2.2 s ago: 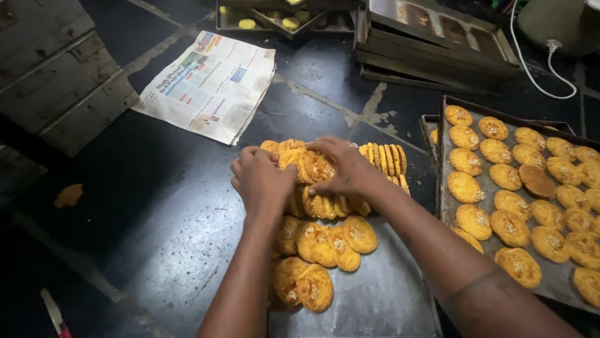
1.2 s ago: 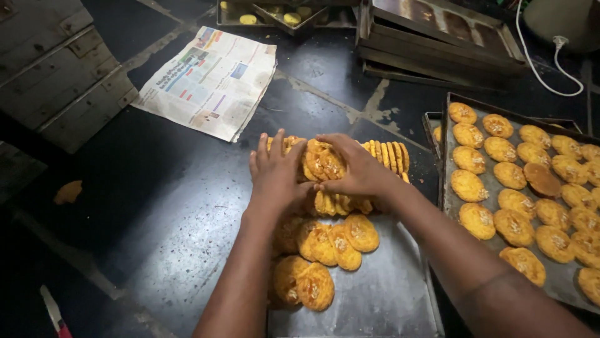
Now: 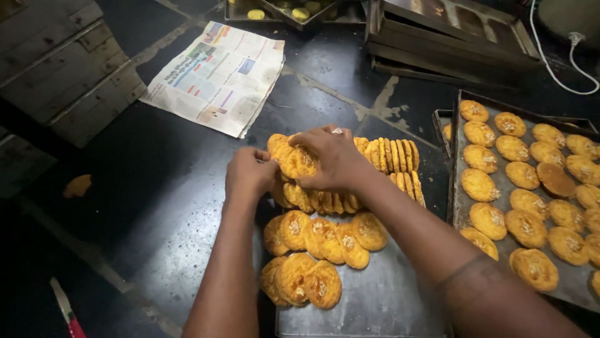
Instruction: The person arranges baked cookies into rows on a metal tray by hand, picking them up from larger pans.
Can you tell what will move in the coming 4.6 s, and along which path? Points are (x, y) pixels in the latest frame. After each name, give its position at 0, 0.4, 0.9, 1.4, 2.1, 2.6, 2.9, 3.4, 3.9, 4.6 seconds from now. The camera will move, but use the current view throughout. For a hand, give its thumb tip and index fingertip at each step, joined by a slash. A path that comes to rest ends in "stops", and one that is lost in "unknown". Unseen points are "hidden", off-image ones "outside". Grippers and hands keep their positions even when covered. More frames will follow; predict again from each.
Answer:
bunch of overlapping golden cookies: (292, 158) (294, 157) (309, 159) (321, 160) (305, 160) (300, 160) (300, 163) (300, 161) (303, 163) (305, 160)
round golden cookie: (479, 185) (479, 185) (479, 185) (479, 185) (468, 187) (351, 162) (350, 162) (353, 169) stops
round golden cookie: (487, 221) (487, 221) (487, 221) (487, 221) (487, 221) (487, 221) (487, 221) (487, 221) (482, 223) (389, 171)
left hand: (276, 162)/(270, 163) (268, 153)/(256, 144) (317, 186)/(300, 137) (334, 190)/(323, 143) (340, 182)/(331, 147) (339, 183)/(329, 144) (340, 182)/(329, 142) (339, 185)/(331, 145) (348, 188)/(331, 149) (352, 184)/(336, 147)
right hand: (301, 184)/(293, 143) (309, 190)/(302, 133) (350, 182)/(346, 135) (361, 183)/(367, 139) (453, 197)/(489, 171) (346, 171)/(372, 137) (343, 175)/(369, 137) (356, 177)/(370, 141) (475, 235)/(493, 211) (380, 189)/(389, 151)

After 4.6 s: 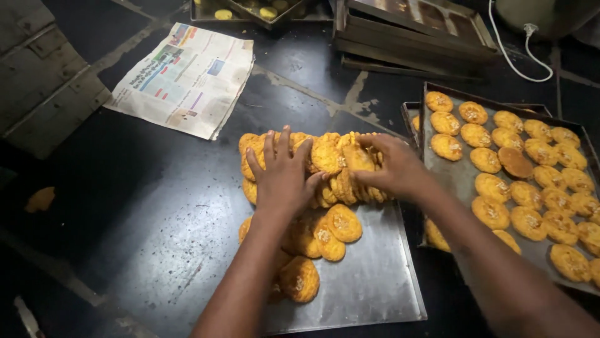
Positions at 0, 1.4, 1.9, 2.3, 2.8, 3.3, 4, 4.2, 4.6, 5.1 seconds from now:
bunch of overlapping golden cookies: (277, 153) (289, 159) stops
round golden cookie: (504, 243) (494, 253) (490, 240) (481, 213) (366, 156) (372, 155) (370, 159) (370, 161) (368, 167) (368, 167)
round golden cookie: (490, 212) (490, 212) (480, 208) (464, 196) stops
left hand: (325, 175)/(308, 139) (334, 187)/(331, 154) (333, 184)/(329, 154) (332, 184)/(329, 155) (333, 182)/(332, 155) (332, 182)/(332, 153) (332, 183)/(333, 154) (332, 182)/(333, 152) (330, 183)/(334, 151) (269, 211)/(249, 198)
right hand: (353, 178)/(361, 140) (469, 245)/(505, 216) (469, 247)/(500, 216) (454, 218)/(459, 196) (359, 179)/(359, 144) (352, 173)/(360, 137) (352, 172)/(368, 129) (353, 173)/(370, 130) (423, 149)/(434, 128) (363, 250)/(365, 224)

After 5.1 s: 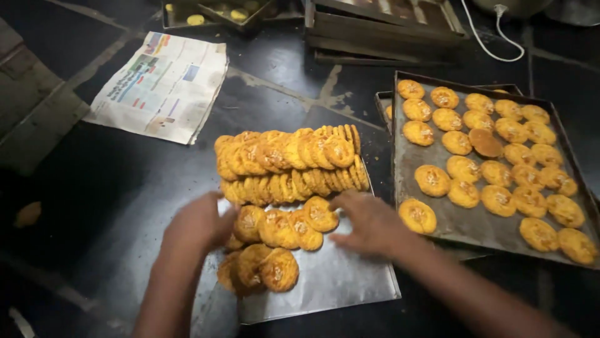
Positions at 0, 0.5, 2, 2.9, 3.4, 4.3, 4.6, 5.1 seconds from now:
row of overlapping golden cookies: (279, 227) (253, 234) (240, 233) (240, 231) (240, 231) (237, 235) (231, 237) (230, 235)
small bunch of golden cookies: (260, 269) (260, 269) (260, 269) (235, 287) (276, 252) (294, 226) (295, 224) (301, 222)
left hand: (237, 208)/(218, 197) (219, 224)/(209, 222) (241, 245)/(213, 216) (217, 287)/(213, 296) (268, 231)/(257, 259) (272, 230)/(264, 210) (283, 245)/(270, 208) (285, 242)/(281, 209)
right hand: (331, 235)/(333, 210) (282, 255)/(292, 212) (270, 248)/(275, 210) (237, 317)/(252, 264) (274, 274)/(278, 229) (298, 257)/(303, 214) (297, 248)/(298, 212) (309, 238)/(308, 210)

